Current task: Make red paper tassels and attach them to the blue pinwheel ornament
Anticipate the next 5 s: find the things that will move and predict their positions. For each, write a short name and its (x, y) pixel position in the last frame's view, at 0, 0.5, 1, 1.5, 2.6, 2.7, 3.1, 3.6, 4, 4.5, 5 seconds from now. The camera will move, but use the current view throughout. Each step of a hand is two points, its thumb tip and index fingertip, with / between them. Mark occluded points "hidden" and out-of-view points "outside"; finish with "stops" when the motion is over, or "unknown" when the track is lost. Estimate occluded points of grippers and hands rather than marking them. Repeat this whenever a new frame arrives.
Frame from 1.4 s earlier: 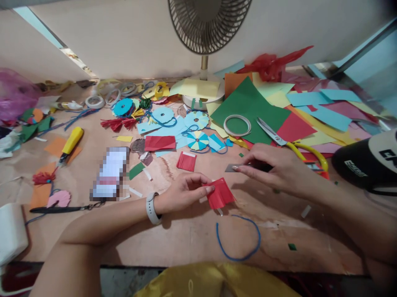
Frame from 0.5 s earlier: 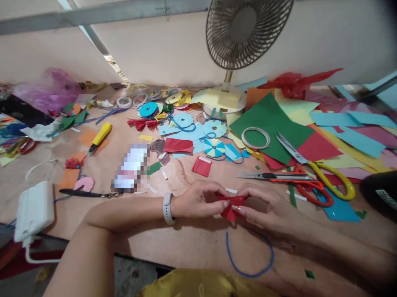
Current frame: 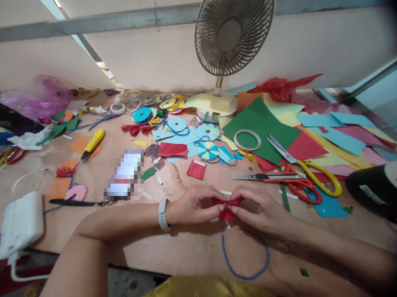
red fringed paper strip: (228, 210) (229, 207) (235, 204) (275, 181) (273, 182) (265, 182) (255, 168) (266, 163) (263, 159) (261, 166) (251, 199)
blue and yellow pinwheel ornament with string: (208, 151) (208, 151) (208, 151) (208, 150) (250, 153) (249, 158) (240, 157) (250, 148) (251, 147) (237, 164) (237, 165)
left hand: (223, 208)/(230, 205) (228, 206)/(230, 202) (229, 198)/(230, 199) (209, 154)/(201, 147) (256, 155)/(250, 134) (258, 156)/(250, 137) (225, 157)/(219, 153) (245, 200)/(243, 193) (235, 200)/(226, 198) (241, 191)/(238, 191) (231, 184)/(233, 184)
right hand: (230, 206)/(231, 209) (238, 208)/(236, 211) (240, 201)/(240, 204) (289, 183)/(284, 179) (285, 178)/(280, 176) (274, 178)/(272, 175) (262, 163)/(259, 160) (269, 157)/(271, 155) (265, 154)/(269, 153) (262, 161)/(263, 160) (250, 194)/(254, 191)

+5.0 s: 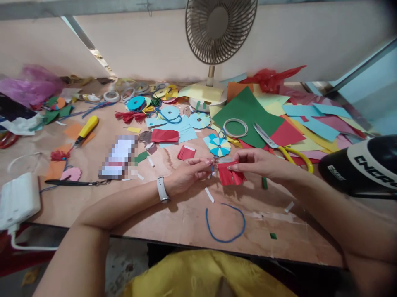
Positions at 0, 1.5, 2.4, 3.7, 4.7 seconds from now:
red fringed paper strip: (230, 174) (220, 180) (220, 182) (220, 182) (214, 179)
left hand: (213, 161)/(216, 163) (216, 167)/(212, 170) (216, 168)/(214, 169) (216, 169)/(209, 160) (210, 157)/(211, 160)
right hand: (228, 168)/(234, 168) (219, 174)/(224, 176) (219, 174)/(225, 176) (214, 174)/(214, 178) (214, 173)/(214, 176)

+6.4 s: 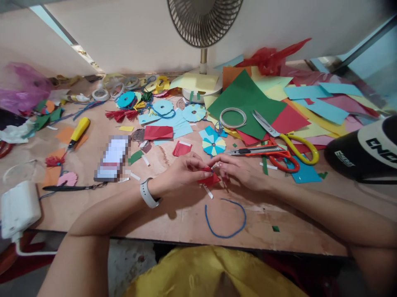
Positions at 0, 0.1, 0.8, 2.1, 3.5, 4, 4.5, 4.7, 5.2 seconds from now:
red fringed paper strip: (210, 177) (208, 180) (200, 181) (201, 167) (205, 169) (205, 171) stops
blue and yellow pinwheel ornament with string: (214, 144) (215, 146) (215, 153) (212, 152) stops
left hand: (212, 175)/(212, 175) (212, 178)/(212, 177) (206, 179)/(208, 178) (207, 159)/(210, 162) (211, 167)/(210, 163) (211, 170)/(210, 161) (212, 168)/(211, 163) stops
right hand: (215, 164)/(209, 169) (215, 167)/(211, 174) (212, 182)/(209, 178) (213, 165)/(213, 167) (215, 165)/(217, 167) stops

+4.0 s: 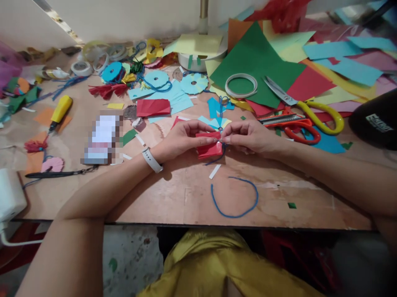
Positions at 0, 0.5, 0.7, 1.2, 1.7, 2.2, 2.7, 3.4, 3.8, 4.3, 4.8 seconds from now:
left hand: (218, 143)/(215, 135) (218, 141)/(216, 137) (218, 144)/(214, 139) (217, 142)/(214, 138) (214, 139)/(214, 134) (214, 139)/(214, 135) (214, 141)/(213, 137) (213, 143)/(213, 138) (207, 122)/(209, 137) (220, 137)/(208, 151) (221, 143)/(209, 152)

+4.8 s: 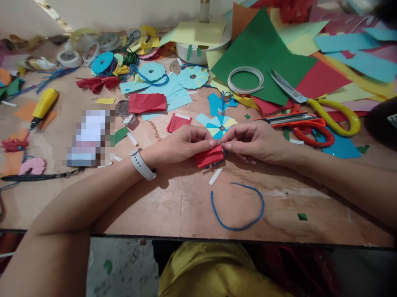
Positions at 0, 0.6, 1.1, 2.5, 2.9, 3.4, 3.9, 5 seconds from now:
red fringed paper strip: (210, 155) (209, 156) (209, 155) (207, 158) (206, 161) (205, 160) (206, 149) (207, 142)
blue and yellow pinwheel ornament with string: (221, 127) (221, 126) (221, 127) (212, 123) (217, 125) (218, 125) (216, 126) (219, 123)
left hand: (222, 144)/(208, 154) (222, 146)/(213, 153) (222, 146)/(214, 151) (220, 150)/(217, 152) (218, 153)/(215, 148) (216, 157)/(217, 146) (218, 150)/(213, 147) (221, 140)/(213, 135)
right hand: (221, 147)/(222, 148) (223, 145)/(223, 147) (223, 145)/(225, 147) (223, 148)/(217, 150) (223, 152)/(223, 159) (224, 153)/(220, 158) (224, 146)/(222, 152) (223, 141)/(219, 140)

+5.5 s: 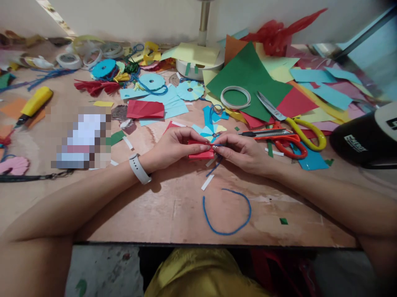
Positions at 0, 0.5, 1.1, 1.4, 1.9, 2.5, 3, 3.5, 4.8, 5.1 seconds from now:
red fringed paper strip: (202, 151) (203, 155) (202, 155) (203, 155) (203, 153) (202, 154) (202, 155) (203, 156) (201, 159) (201, 159)
left hand: (211, 149)/(207, 145) (210, 151)/(208, 150) (210, 151)/(208, 151) (211, 152)/(208, 150) (209, 149)/(208, 147) (210, 146)/(205, 148) (213, 149)/(205, 153) (212, 150)/(205, 153) (208, 154)/(207, 155) (207, 154)/(207, 156)

